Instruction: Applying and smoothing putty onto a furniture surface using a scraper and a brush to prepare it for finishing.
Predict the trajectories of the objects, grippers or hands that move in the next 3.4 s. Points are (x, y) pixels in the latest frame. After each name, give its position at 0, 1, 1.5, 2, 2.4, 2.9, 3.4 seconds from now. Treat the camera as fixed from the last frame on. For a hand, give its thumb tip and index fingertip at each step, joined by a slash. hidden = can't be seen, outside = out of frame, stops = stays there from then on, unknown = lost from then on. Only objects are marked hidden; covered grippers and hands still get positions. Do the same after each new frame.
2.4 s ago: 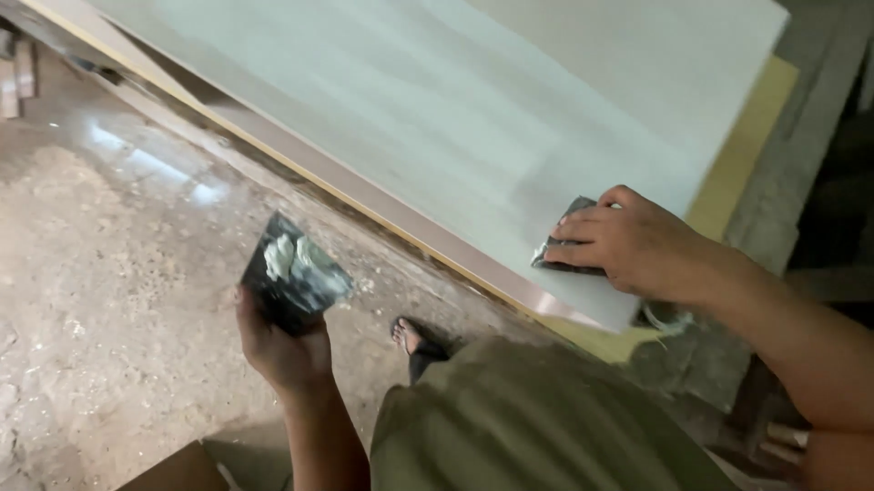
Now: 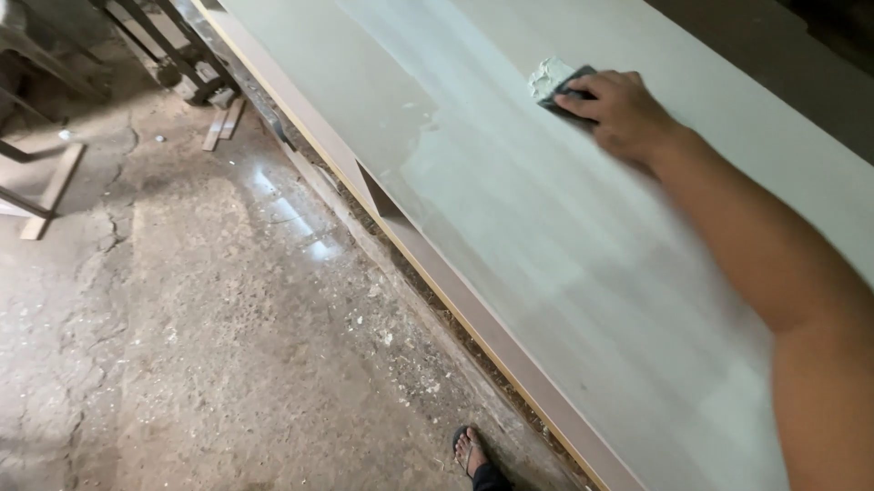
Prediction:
dark metal putty scraper: (565, 90) (585, 143) (702, 256) (825, 357) outside outside outside
right hand: (596, 113)/(556, 96) (632, 120)/(582, 145) (771, 247)/(692, 257) outside/(801, 372) outside/(872, 438) outside outside

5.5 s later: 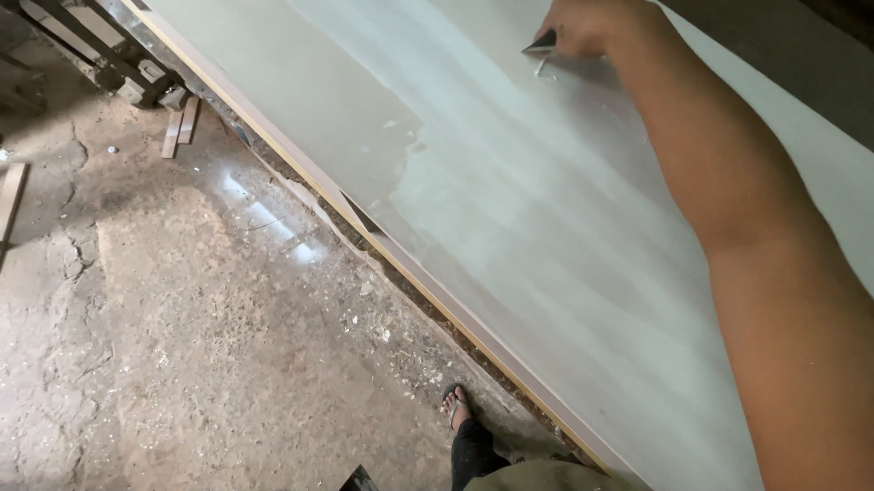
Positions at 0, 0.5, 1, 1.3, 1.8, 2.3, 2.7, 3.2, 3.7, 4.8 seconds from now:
dark metal putty scraper: (542, 44) (618, 131) (796, 279) (873, 363) outside outside (656, 249) (547, 142) outside outside
dark metal putty scraper: hidden (390, 481) (427, 488) outside outside outside outside outside outside outside
right hand: (569, 38)/(537, 52) (680, 106)/(614, 130) outside/(778, 276) outside/(854, 369) outside outside (678, 273)/(641, 269) (586, 136)/(539, 145) outside outside

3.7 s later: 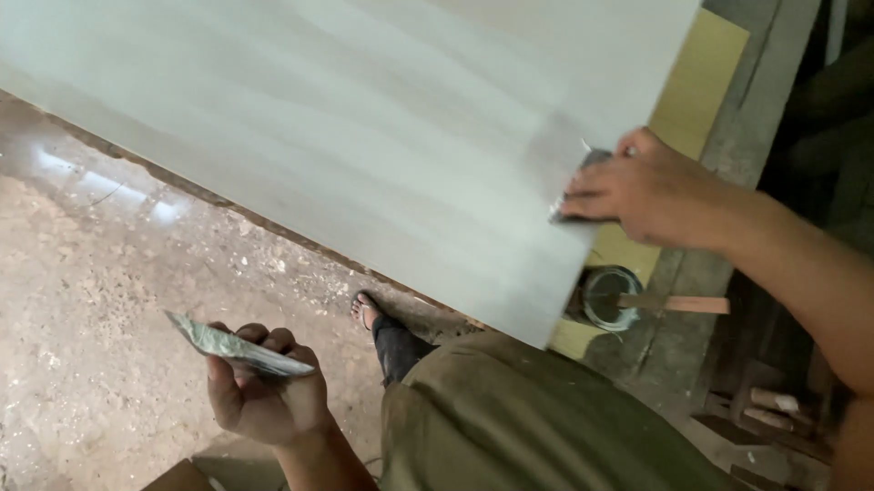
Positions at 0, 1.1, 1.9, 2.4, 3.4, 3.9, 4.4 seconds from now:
dark metal putty scraper: (579, 188) (591, 476) (739, 440) (759, 431) (624, 348) (642, 283) (659, 322)
dark metal putty scraper: (240, 349) outside (613, 365) (656, 399) (598, 350) (595, 366) (694, 460)
left hand: (219, 363)/(219, 328) outside (614, 383)/(602, 361) (663, 401)/(652, 386) (602, 357)/(591, 332) (592, 379)/(591, 372) outside/(706, 469)
right hand: (630, 203)/(561, 217) outside/(573, 450) (758, 468)/(754, 448) (797, 482)/(760, 461) (625, 369)/(617, 350) (645, 289)/(645, 269) (666, 308)/(659, 332)

